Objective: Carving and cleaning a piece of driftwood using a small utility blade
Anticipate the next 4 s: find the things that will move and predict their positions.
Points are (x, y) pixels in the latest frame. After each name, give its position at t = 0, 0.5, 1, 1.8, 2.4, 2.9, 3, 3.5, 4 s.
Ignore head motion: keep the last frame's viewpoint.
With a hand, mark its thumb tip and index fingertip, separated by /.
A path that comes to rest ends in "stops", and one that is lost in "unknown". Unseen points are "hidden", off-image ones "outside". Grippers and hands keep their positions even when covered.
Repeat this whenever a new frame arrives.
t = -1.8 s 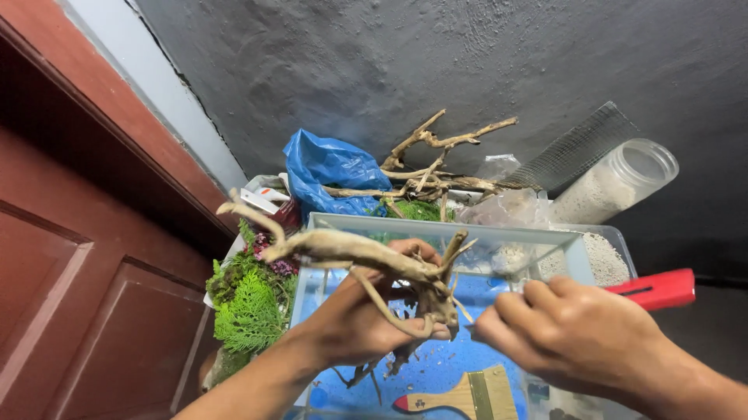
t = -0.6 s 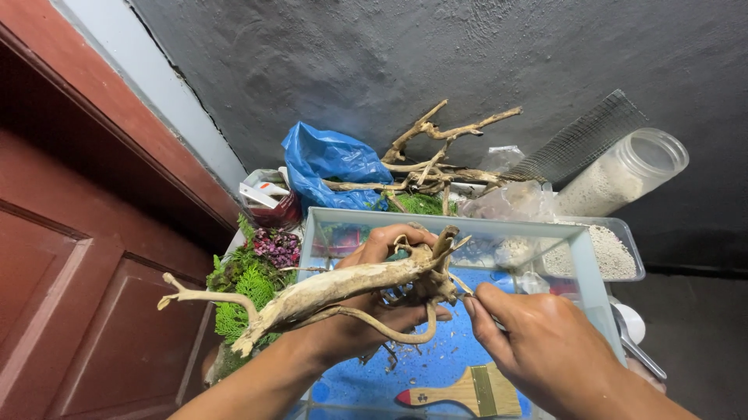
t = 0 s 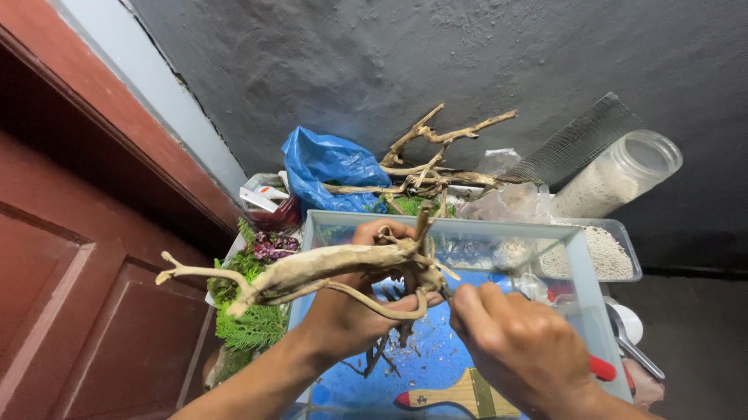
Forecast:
red utility knife: (600, 367) (589, 356) (592, 354) (588, 347) (588, 350) (580, 343) (580, 341) (582, 339) (446, 286)
right hand: (463, 297)/(481, 318) (464, 295)/(482, 321) (467, 289)/(483, 316) (460, 297)/(479, 316) (459, 291)/(479, 313) (456, 301)/(482, 317) (455, 300)/(479, 314) (456, 300)/(479, 314) (448, 292)/(477, 338)

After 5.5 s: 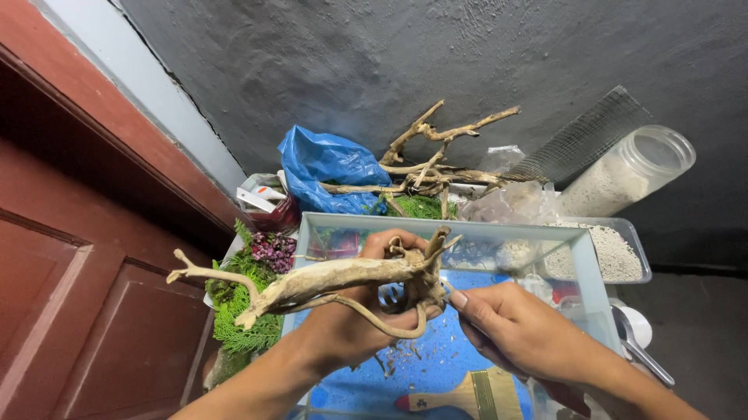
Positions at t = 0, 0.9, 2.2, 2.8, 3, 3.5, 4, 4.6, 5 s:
pale branching driftwood piece: (386, 271) (383, 243) (378, 241) (378, 241) (381, 241) (372, 250) (378, 259) stops
red utility knife: (448, 289) (530, 310) (536, 327) (538, 331) (535, 331) (563, 335) (602, 340) (603, 339) (600, 368)
left hand: (434, 310)/(420, 250) (408, 283)/(418, 240) (396, 292)/(424, 230) (392, 293)/(426, 239) (404, 304)/(430, 243) (430, 320)/(411, 245) (434, 316)/(399, 240) (434, 311)/(400, 244) (433, 309)/(396, 243)
right hand: (450, 294)/(491, 349) (515, 237)/(508, 284) (502, 242)/(517, 291) (499, 242)/(517, 288) (503, 257)/(508, 251) (498, 281)/(492, 276) (466, 307)/(469, 304) (462, 306)/(471, 303) (472, 296)/(475, 297)

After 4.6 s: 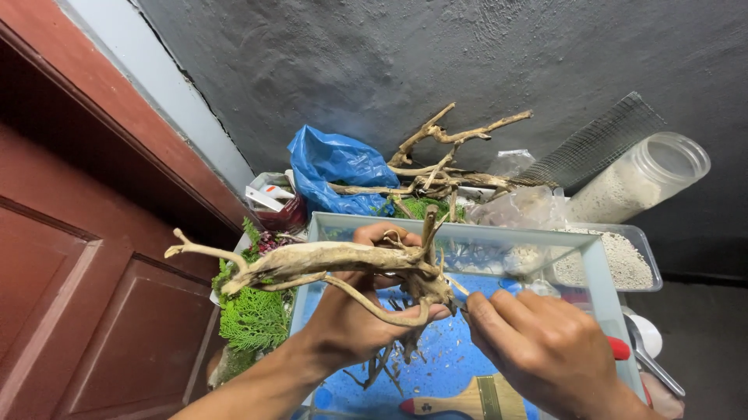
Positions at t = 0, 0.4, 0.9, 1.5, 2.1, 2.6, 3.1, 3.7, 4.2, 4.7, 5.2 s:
pale branching driftwood piece: (388, 260) (389, 260) (388, 259) (389, 266) (389, 261) (388, 256) (389, 257) (393, 261) (394, 252) (392, 243) (393, 245)
red utility knife: (616, 348) (613, 376) (604, 367) (458, 301) (599, 332) (611, 331) (464, 297) (457, 299) (602, 324) (621, 324) (620, 332)
right hand: (471, 310)/(481, 307) (482, 300)/(485, 301) (469, 306)/(481, 317) (466, 306)/(475, 344) (469, 304)/(500, 318) (469, 309)/(506, 322) (470, 305)/(502, 326) (466, 303)/(492, 346) (476, 304)/(505, 320) (470, 306)/(506, 319) (471, 312)/(507, 326)

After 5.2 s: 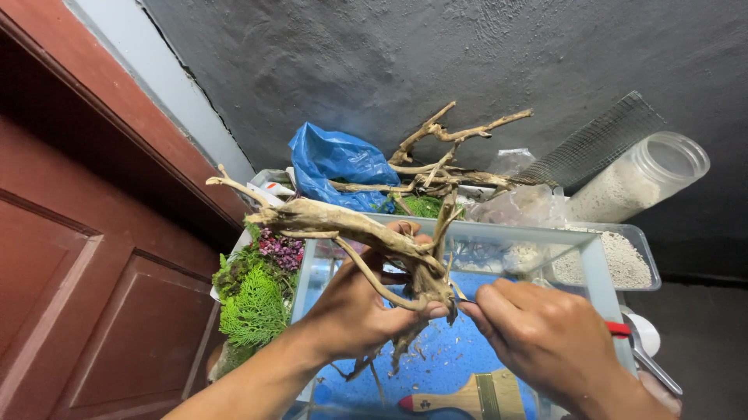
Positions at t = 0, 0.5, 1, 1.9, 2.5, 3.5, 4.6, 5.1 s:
red utility knife: (616, 329) (457, 300) (610, 332) (604, 351) (457, 298) (604, 348) (614, 342) (457, 297)
left hand: (440, 315)/(422, 238) (442, 316)/(426, 238) (441, 314)/(421, 238) (439, 307)/(416, 232) (441, 313)/(428, 242) (447, 317)/(433, 260) (446, 314)/(440, 290) (445, 319)/(434, 263)
right hand: (468, 309)/(504, 323) (464, 303)/(491, 340) (469, 308)/(501, 322) (470, 305)/(500, 322) (462, 302)/(487, 342) (464, 310)/(491, 327) (466, 312)/(499, 327) (462, 301)/(496, 341)

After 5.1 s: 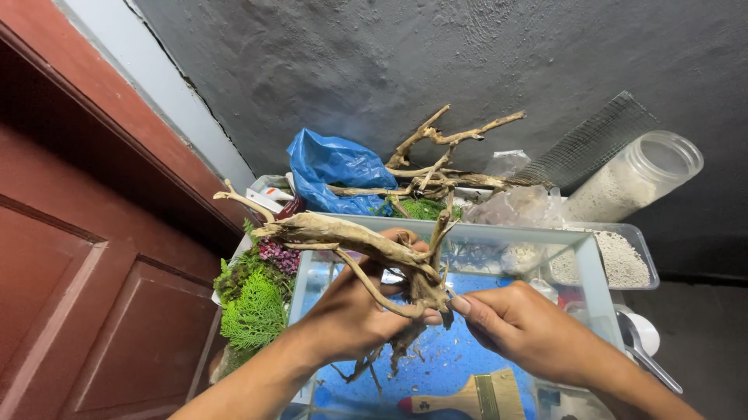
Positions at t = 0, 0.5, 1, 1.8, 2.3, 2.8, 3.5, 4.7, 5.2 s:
pale branching driftwood piece: (394, 251) (389, 246) (389, 247) (387, 243) (387, 246) (388, 247) (392, 253) (381, 240) (385, 240)
red utility knife: (452, 297) (597, 332) (604, 333) (602, 347) (596, 350) (457, 292) (471, 308) (477, 261) (456, 294)
left hand: (438, 319)/(428, 264) (431, 313)/(412, 242) (434, 314)/(417, 248) (431, 303)/(415, 236) (430, 313)/(413, 242) (429, 309)/(407, 232) (427, 316)/(423, 254) (424, 295)/(424, 272) (427, 305)/(401, 221)
right hand: (457, 301)/(491, 341) (465, 304)/(498, 325) (459, 310)/(493, 323) (467, 303)/(499, 321) (461, 305)/(489, 322) (465, 296)/(492, 328) (455, 321)/(485, 329) (484, 278)/(474, 260) (466, 305)/(493, 318)

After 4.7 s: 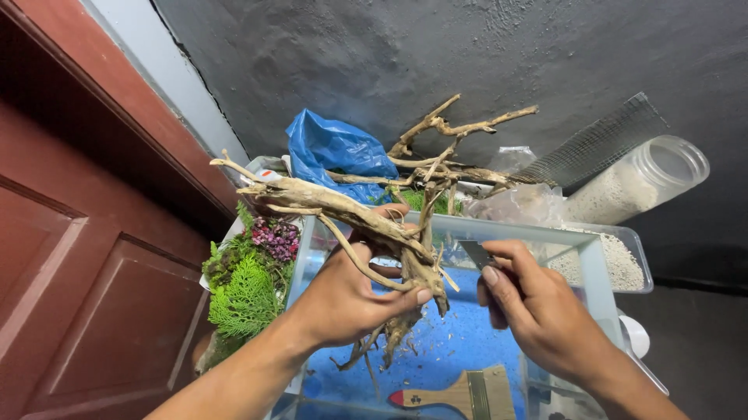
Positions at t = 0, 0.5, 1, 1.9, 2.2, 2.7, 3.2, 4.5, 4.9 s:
red utility knife: (482, 258) (459, 290) (619, 358) (487, 306) (455, 288) (617, 338) (613, 338) (619, 345) (611, 353)
left hand: (432, 292)/(431, 268) (432, 301)/(408, 213) (432, 300)/(409, 217) (430, 297)/(411, 212) (433, 298)/(415, 217) (429, 296)/(416, 228) (430, 299)/(413, 224) stops
right hand: (488, 276)/(478, 257) (469, 303)/(496, 317) (491, 303)/(489, 312) (462, 299)/(489, 316) (459, 295)/(483, 325) (470, 300)/(503, 314) (461, 305)/(495, 319) (465, 302)/(500, 317) (460, 305)/(494, 315)

